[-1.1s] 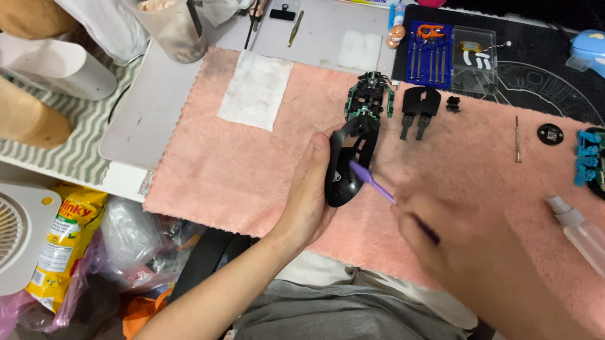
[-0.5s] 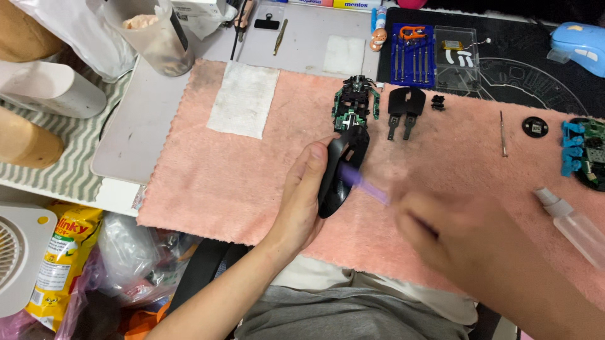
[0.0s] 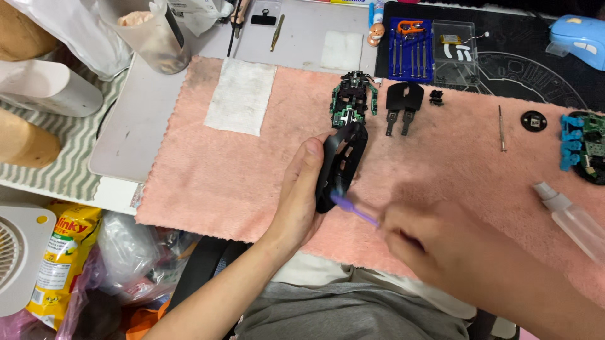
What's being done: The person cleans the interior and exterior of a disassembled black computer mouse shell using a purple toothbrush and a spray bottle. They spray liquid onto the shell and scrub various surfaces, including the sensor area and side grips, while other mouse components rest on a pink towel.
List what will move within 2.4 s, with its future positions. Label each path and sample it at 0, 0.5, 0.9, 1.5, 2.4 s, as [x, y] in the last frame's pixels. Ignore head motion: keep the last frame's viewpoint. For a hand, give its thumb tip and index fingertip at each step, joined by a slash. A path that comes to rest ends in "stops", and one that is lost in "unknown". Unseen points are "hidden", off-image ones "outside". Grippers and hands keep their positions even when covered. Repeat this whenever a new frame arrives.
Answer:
black mouse shell: [340, 168] [336, 165] [337, 165] [324, 150] [375, 203]
purple toothbrush: [374, 222] [372, 219] [375, 216] [421, 212] [437, 206]
left hand: [311, 143]/[342, 136] [307, 143]/[339, 134] [305, 142]/[338, 136] [275, 134]/[327, 112] [339, 205]/[390, 179]
right hand: [391, 237]/[402, 252] [385, 244]/[393, 236] [389, 239]/[390, 235] [441, 241]/[432, 223] [455, 219]/[443, 202]

